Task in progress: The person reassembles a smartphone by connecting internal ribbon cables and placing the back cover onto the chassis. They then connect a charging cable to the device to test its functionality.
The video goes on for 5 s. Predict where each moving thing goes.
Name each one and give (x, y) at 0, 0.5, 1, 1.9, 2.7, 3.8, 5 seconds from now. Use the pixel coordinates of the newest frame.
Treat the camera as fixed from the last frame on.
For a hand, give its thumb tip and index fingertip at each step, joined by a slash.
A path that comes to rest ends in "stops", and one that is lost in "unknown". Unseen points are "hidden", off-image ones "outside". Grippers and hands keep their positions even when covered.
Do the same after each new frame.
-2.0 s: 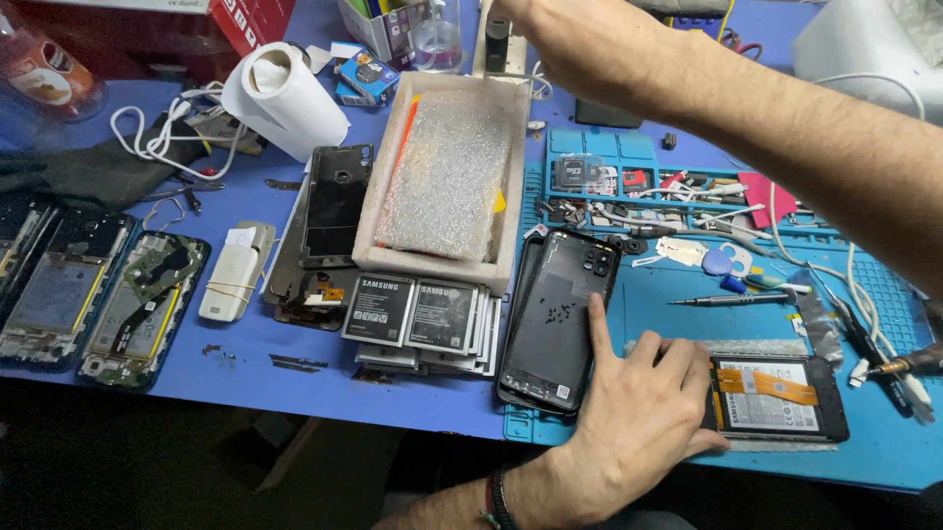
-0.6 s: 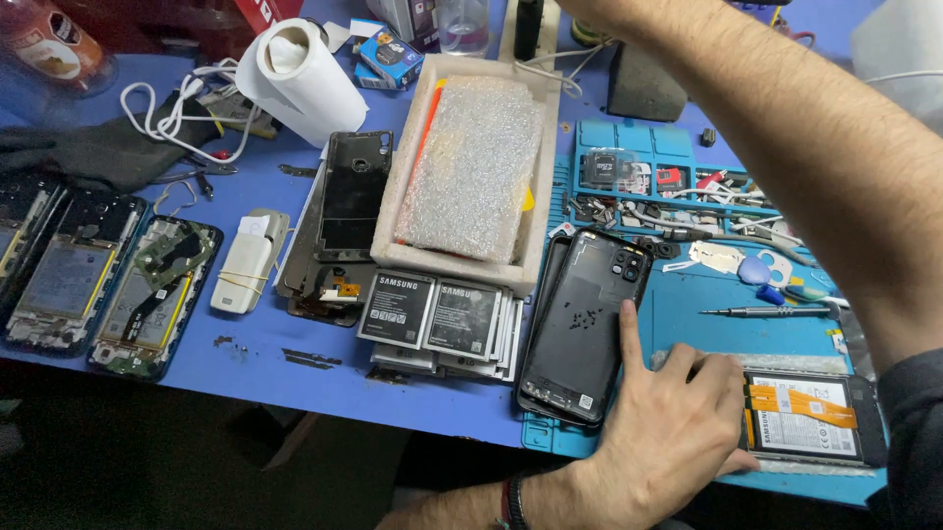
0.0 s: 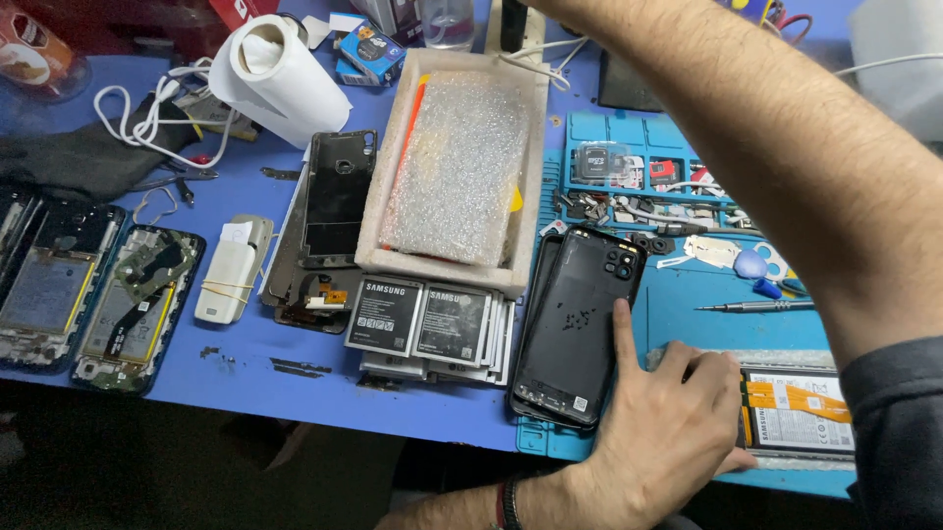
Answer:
black smartphone: (793, 409) (793, 409) (812, 405) (855, 339) (763, 341) (766, 345) (768, 352)
left hand: (754, 470)/(721, 372) (735, 459)/(726, 350) (757, 438)/(790, 372) outside/(888, 307) (777, 324)/(810, 322) (802, 343)/(825, 336) (813, 351)/(835, 346)

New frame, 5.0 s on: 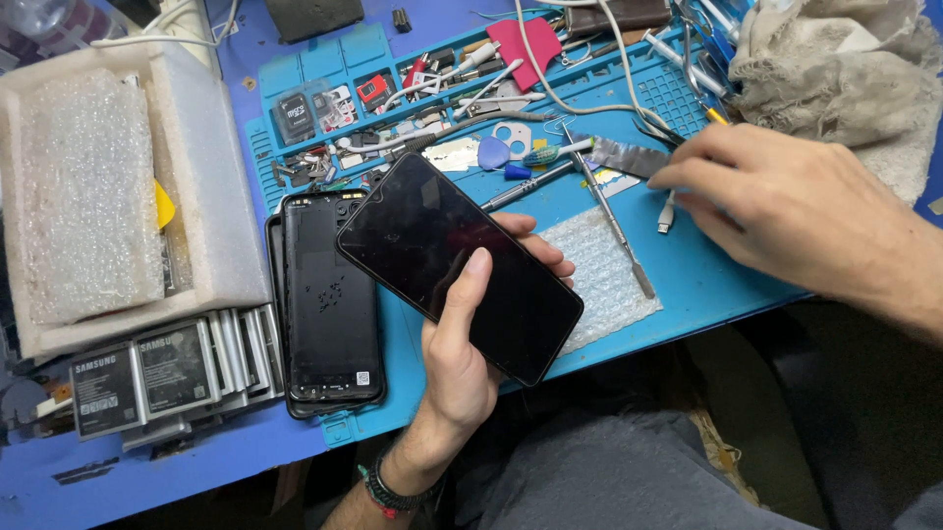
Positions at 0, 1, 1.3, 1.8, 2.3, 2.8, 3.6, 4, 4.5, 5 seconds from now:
black smartphone: (460, 268) (464, 269) (464, 267) (389, 256) (388, 195) (405, 181) (392, 190) (378, 205) (378, 206) (393, 204)
white charging cable: (648, 118) (724, 64) (634, 91) (561, 36) (548, 125) (560, 123) (536, 136) (531, 144) (535, 149) (542, 165)
left hand: (482, 253)/(532, 228) (488, 256)/(535, 230) (502, 252)/(531, 222) (480, 224)/(409, 174) (420, 168)/(372, 129) (436, 160)/(391, 122) (445, 163)/(381, 125) (451, 165)/(377, 132) (461, 163)/(386, 126) (473, 171)/(412, 119)
right hand: (684, 207)/(660, 177) (763, 31)/(728, 26) (643, 91)/(624, 73) (595, 34)/(547, 24) (552, 139)/(556, 111) (558, 127)/(569, 111) (542, 143)/(551, 117) (541, 146)/(550, 124) (542, 155)/(555, 133) (557, 187)/(533, 97)

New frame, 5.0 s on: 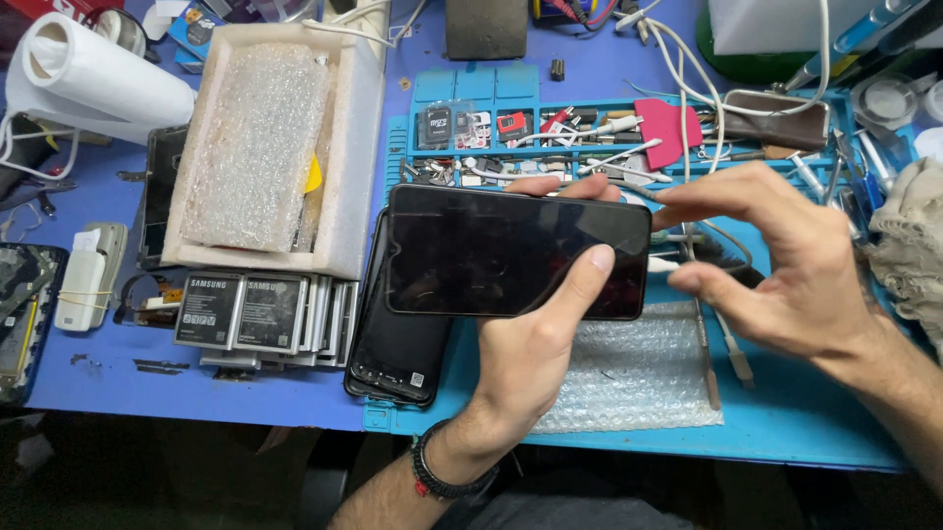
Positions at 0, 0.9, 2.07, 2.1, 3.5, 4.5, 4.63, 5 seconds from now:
black smartphone: (517, 253) (556, 251) (553, 249) (553, 249) (510, 243) (526, 245) stops
white charging cable: (666, 266) (697, 276) (697, 266) (697, 267) (658, 236) (671, 235) stops
left hand: (602, 252)/(560, 185) (619, 258)/(596, 184) (642, 275)/(641, 248) (645, 276)/(644, 253) (609, 252)/(608, 231) (620, 257)/(624, 247) stops
right hand: (666, 284)/(669, 193) (618, 328)/(638, 201) (621, 317)/(650, 196) (621, 317)/(650, 197) (672, 233)/(672, 230) stops

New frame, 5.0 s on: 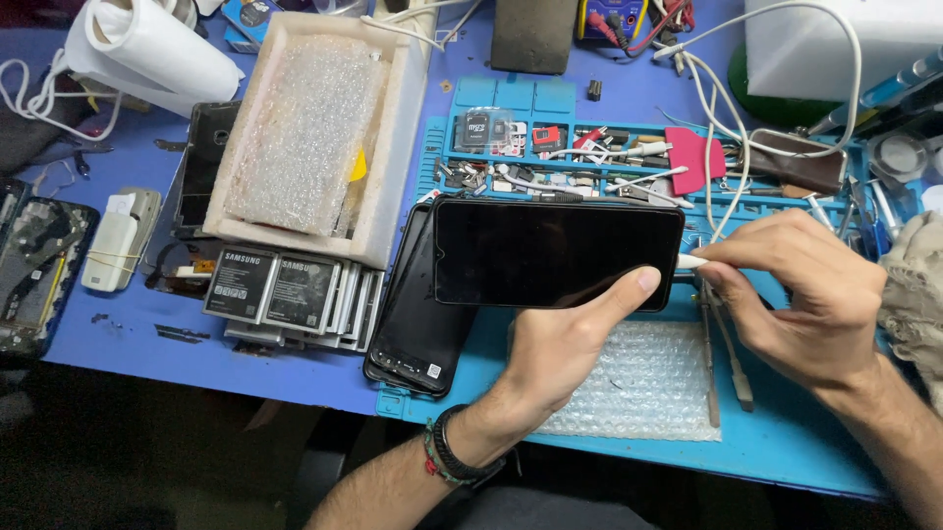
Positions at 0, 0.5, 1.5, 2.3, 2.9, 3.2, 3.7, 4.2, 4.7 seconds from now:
right hand: (698, 258)/(700, 256) (701, 253)/(699, 255) (701, 253)/(702, 257) (776, 260)/(729, 216) (772, 261)/(725, 224) (758, 253)/(721, 230) (709, 255)/(706, 249) (710, 249)/(707, 247) (715, 247)/(718, 260)

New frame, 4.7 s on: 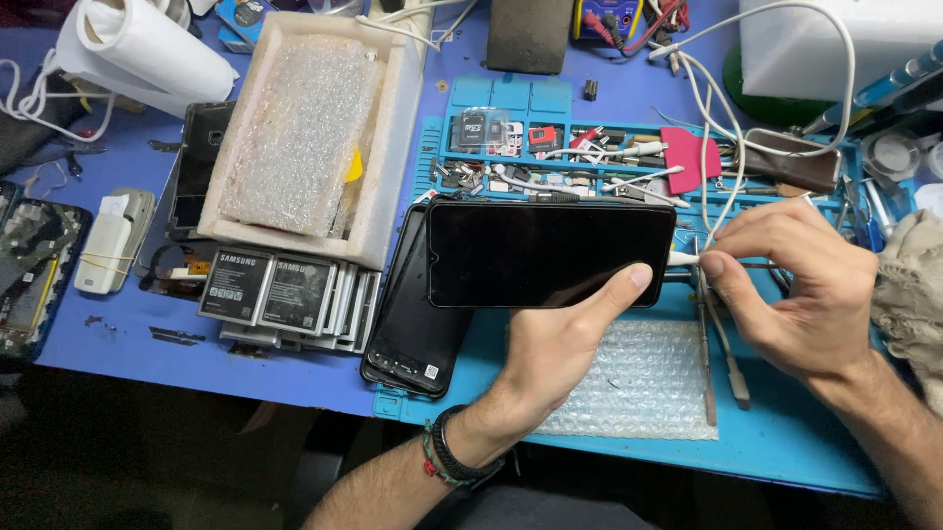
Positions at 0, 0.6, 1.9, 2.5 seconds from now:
right hand: (710, 245)/(713, 258) (708, 247)/(712, 262) (717, 257)/(716, 236) (696, 249)/(698, 249)

